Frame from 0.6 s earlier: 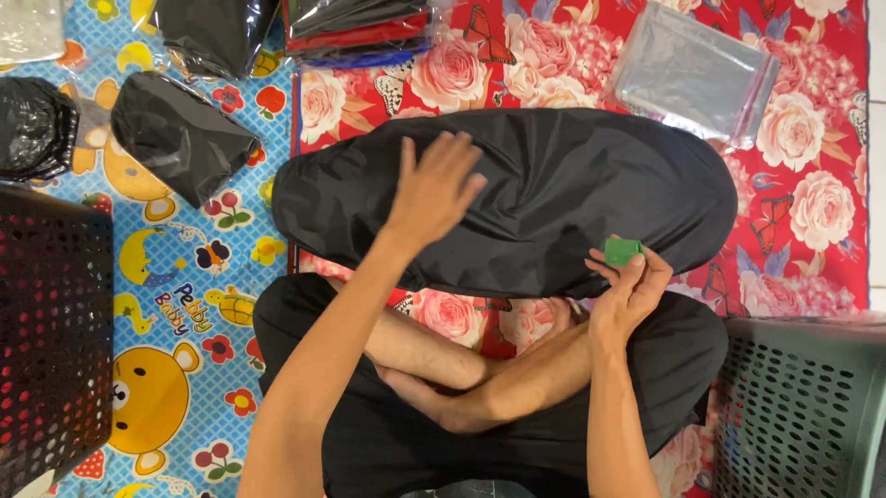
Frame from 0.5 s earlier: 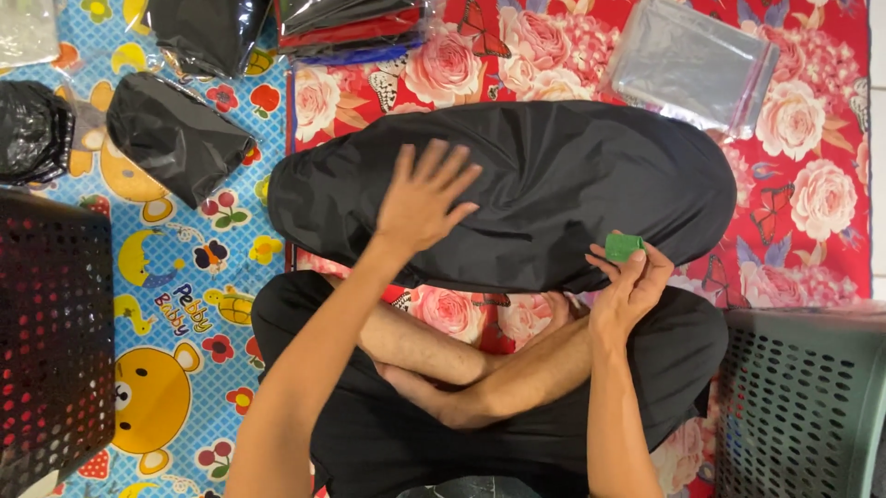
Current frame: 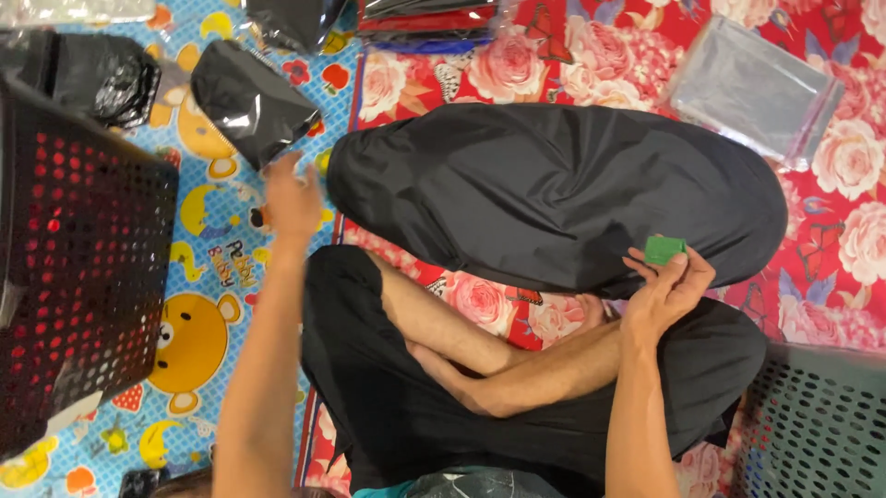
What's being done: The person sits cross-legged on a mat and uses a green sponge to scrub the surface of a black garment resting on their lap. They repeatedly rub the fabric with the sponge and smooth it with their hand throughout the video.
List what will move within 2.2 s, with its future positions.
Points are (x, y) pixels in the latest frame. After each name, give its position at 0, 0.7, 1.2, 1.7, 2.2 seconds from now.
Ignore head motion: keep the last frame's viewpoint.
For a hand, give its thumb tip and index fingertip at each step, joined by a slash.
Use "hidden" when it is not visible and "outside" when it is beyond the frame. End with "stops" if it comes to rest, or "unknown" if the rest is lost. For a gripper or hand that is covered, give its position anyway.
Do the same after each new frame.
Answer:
small green sponge: (664, 250) (673, 263) (678, 266) (756, 429) (747, 439)
left hand: (314, 172)/(304, 161) (317, 194)/(318, 198) (335, 177)/(360, 192) (322, 181)/(336, 187) (303, 172)/(298, 187)
right hand: (683, 260)/(682, 250) (692, 274)/(691, 264) (700, 278)/(698, 269) (776, 452)/(772, 438) (766, 460)/(760, 449)

